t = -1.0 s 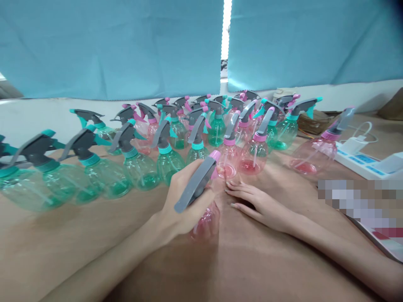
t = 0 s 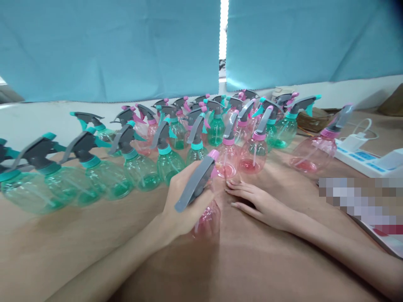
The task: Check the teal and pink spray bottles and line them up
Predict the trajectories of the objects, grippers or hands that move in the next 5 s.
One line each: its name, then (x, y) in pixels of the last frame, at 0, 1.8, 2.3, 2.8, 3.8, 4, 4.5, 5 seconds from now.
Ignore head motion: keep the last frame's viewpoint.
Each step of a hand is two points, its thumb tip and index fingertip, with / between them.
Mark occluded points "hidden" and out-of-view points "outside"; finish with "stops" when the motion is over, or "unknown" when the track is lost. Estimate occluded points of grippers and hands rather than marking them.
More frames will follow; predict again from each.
pink spray bottle: (203, 206) hidden hidden (286, 199) (287, 143) stops
pink spray bottle: (321, 145) (321, 145) (321, 145) (321, 145) (321, 145) (321, 145) (321, 145) (316, 137)
right hand: (235, 206)/(225, 194) (235, 206)/(224, 193) (236, 219)/(225, 195) (274, 230)/(269, 186) (284, 153)/(290, 140) (281, 151)/(285, 135) (335, 143)/(334, 145) (305, 147)/(316, 133)

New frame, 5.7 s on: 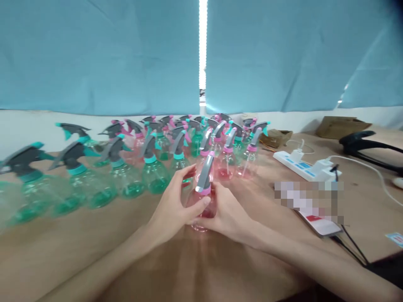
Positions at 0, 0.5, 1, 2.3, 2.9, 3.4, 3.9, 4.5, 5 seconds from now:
pink spray bottle: (202, 198) (172, 213) (170, 214) (171, 213) stops
left hand: (205, 195)/(197, 167) (177, 192)/(183, 180) (173, 197)/(179, 192) (174, 201)/(181, 192) (176, 200)/(189, 181) (177, 203)/(189, 182) (176, 201)/(186, 184) (175, 200)/(183, 192) (179, 197)/(188, 179)
right hand: (191, 220)/(196, 192) (162, 254)/(170, 208) (201, 214)/(200, 200) (201, 226)/(195, 215) stops

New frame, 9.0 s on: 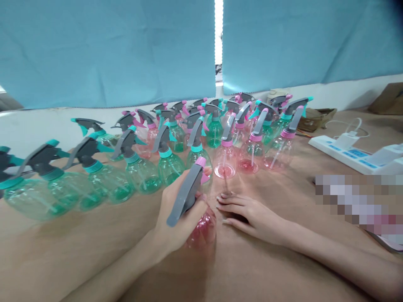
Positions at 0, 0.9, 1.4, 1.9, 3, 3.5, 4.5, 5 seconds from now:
pink spray bottle: (197, 216) (198, 216) hidden hidden (197, 214) (197, 214) (197, 214) (227, 212)

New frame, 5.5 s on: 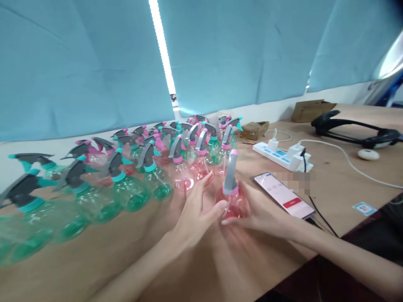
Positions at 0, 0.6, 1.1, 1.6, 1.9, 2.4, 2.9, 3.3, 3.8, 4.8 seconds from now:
pink spray bottle: (219, 178) (249, 150) (244, 148) (247, 152) stops
teal spray bottle: outside outside outside outside outside outside outside outside (116, 251) (152, 229)
left hand: (223, 202)/(213, 176) (218, 218)/(215, 198) (218, 216)/(217, 196) (231, 204)/(228, 188) (197, 214)/(203, 202) outside outside outside (115, 262)/(114, 241) (156, 207)/(163, 197)

